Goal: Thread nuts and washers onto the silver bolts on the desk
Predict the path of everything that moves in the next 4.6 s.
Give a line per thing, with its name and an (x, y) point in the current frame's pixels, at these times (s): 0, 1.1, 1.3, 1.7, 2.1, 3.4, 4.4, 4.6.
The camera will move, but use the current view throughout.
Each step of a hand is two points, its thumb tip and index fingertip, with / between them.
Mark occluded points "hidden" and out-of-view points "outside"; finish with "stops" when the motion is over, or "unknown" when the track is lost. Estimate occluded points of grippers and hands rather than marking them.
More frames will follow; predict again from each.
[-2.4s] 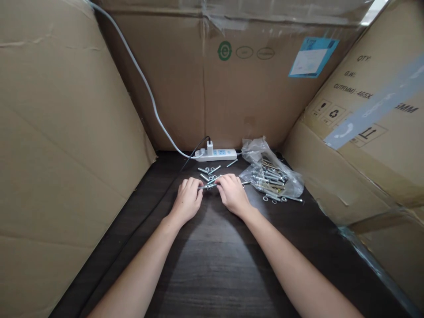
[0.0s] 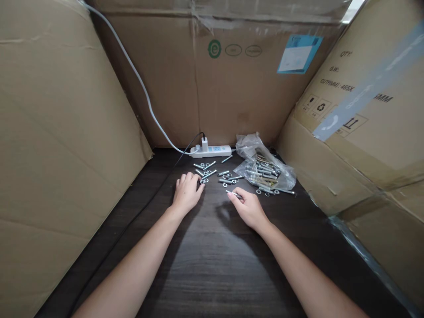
flat silver washer: hidden (213, 196) (212, 197) (218, 197) (223, 195) (228, 199) stops
small silver lock washer: hidden (208, 198) (208, 198) (208, 198) hidden (203, 196) (219, 196) (222, 197)
left hand: (203, 185)/(202, 183) (214, 198)/(215, 196) (214, 199)/(213, 198) (220, 196)/(219, 199) (219, 197)/(222, 197) (206, 199)/(202, 199) (217, 198)/(221, 200) (220, 199)/(223, 200)
right hand: (229, 194)/(234, 203) (228, 197)/(230, 205) (228, 197)/(230, 206) (225, 200)/(228, 208) (226, 199)/(229, 207) (225, 202)/(227, 201) stops

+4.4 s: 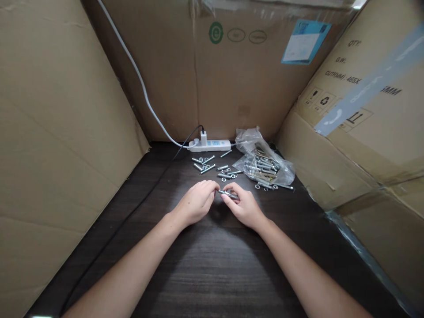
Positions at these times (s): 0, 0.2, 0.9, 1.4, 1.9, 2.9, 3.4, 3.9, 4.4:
small silver lock washer: (218, 190) (221, 192) (227, 196) (227, 195) hidden hidden hidden hidden hidden
silver hex nut: (205, 189) (205, 189) (205, 189) (214, 189) (223, 194) stops
left hand: (216, 192)/(220, 194) (218, 193)/(221, 195) (209, 194)/(208, 187) (216, 193)/(214, 191) (222, 196)/(221, 198) (222, 200)/(226, 190) (222, 199)/(225, 191) (222, 198)/(223, 194) (221, 198)/(223, 196)
right hand: (224, 197)/(223, 194) (224, 197)/(223, 194) (225, 199)/(224, 198) (225, 198)/(223, 197) (225, 197)/(223, 198) (226, 196)/(225, 201) stops

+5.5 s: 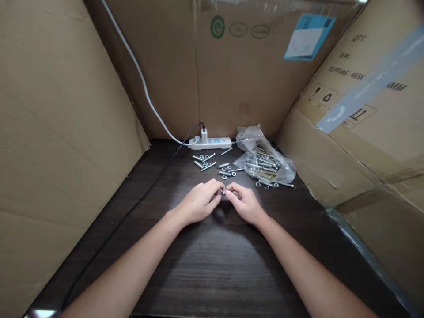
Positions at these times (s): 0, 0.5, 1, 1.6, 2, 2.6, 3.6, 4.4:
silver hex nut: (224, 192) (224, 191) (224, 192) (224, 194) (225, 192) (225, 193) (226, 195) (233, 188)
right hand: (226, 193)/(225, 197) (226, 193)/(224, 197) (226, 194)/(225, 198) (225, 195)/(225, 198) (226, 195)/(225, 197) (228, 194)/(226, 198) (230, 192)/(231, 200) (239, 190)/(237, 192)

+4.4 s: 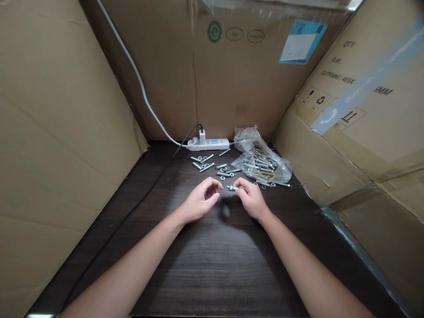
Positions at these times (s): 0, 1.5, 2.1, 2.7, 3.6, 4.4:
silver bolt: (233, 188) (265, 156) hidden hidden hidden hidden
silver bolt: (207, 168) (207, 168) (205, 170) (221, 177) (216, 190) (224, 186)
silver metal sleeve: (196, 166) (196, 166) (198, 171) (201, 178) (213, 191) hidden
left hand: (220, 194)/(223, 192) (198, 182)/(196, 182) (194, 172)/(198, 169) (202, 181)/(204, 180) (218, 195)/(220, 192) (204, 170)/(207, 168)
right hand: (237, 190)/(235, 193) (263, 158)/(258, 154) (213, 169)/(210, 169) (229, 177)/(226, 176) (217, 188)/(218, 195) (227, 183)/(232, 197)

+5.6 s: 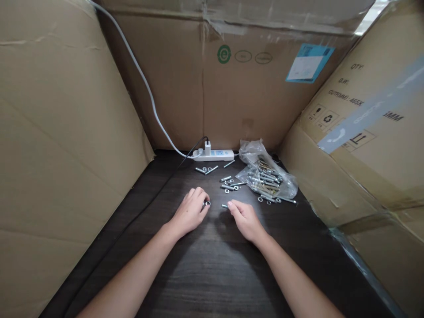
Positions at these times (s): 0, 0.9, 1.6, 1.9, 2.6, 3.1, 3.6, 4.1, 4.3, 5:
flat silver washer: (208, 203) (221, 206) (224, 210) (224, 210) (225, 208) (224, 209) (225, 209) (226, 209) (226, 208) hidden
small silver lock washer: hidden hidden (201, 203) (201, 202) (217, 206) (220, 207) (222, 209) (225, 208) (225, 207) hidden
silver hex nut: hidden hidden (203, 201) (203, 201) (203, 201) (203, 201) (203, 201) (203, 201) (208, 203) (219, 211)
left hand: (209, 205)/(210, 204) (217, 207)/(222, 208) (204, 205)/(203, 201) (206, 203)/(204, 202) (216, 205)/(217, 209) (219, 205)/(219, 207) (220, 212)/(223, 212) (206, 206)/(198, 205) (210, 203)/(203, 209) (220, 210)/(215, 218)
right hand: (229, 203)/(236, 216) (226, 205)/(230, 218) (223, 212)/(222, 212) (223, 212)/(222, 212) (224, 210)/(223, 210) (223, 210)/(222, 211) (223, 210)/(221, 211) (223, 211)/(223, 210) (223, 211)/(223, 210) (221, 213)/(221, 216)

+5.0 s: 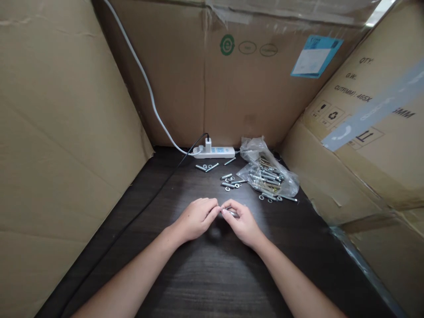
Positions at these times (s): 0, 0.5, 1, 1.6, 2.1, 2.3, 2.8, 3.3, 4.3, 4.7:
left hand: (221, 208)/(216, 217) (219, 206)/(215, 215) (218, 210)/(219, 209) (221, 211)/(221, 213) (220, 213)/(223, 208) (220, 210)/(219, 212) (220, 208)/(218, 214) (220, 207)/(220, 212) stops

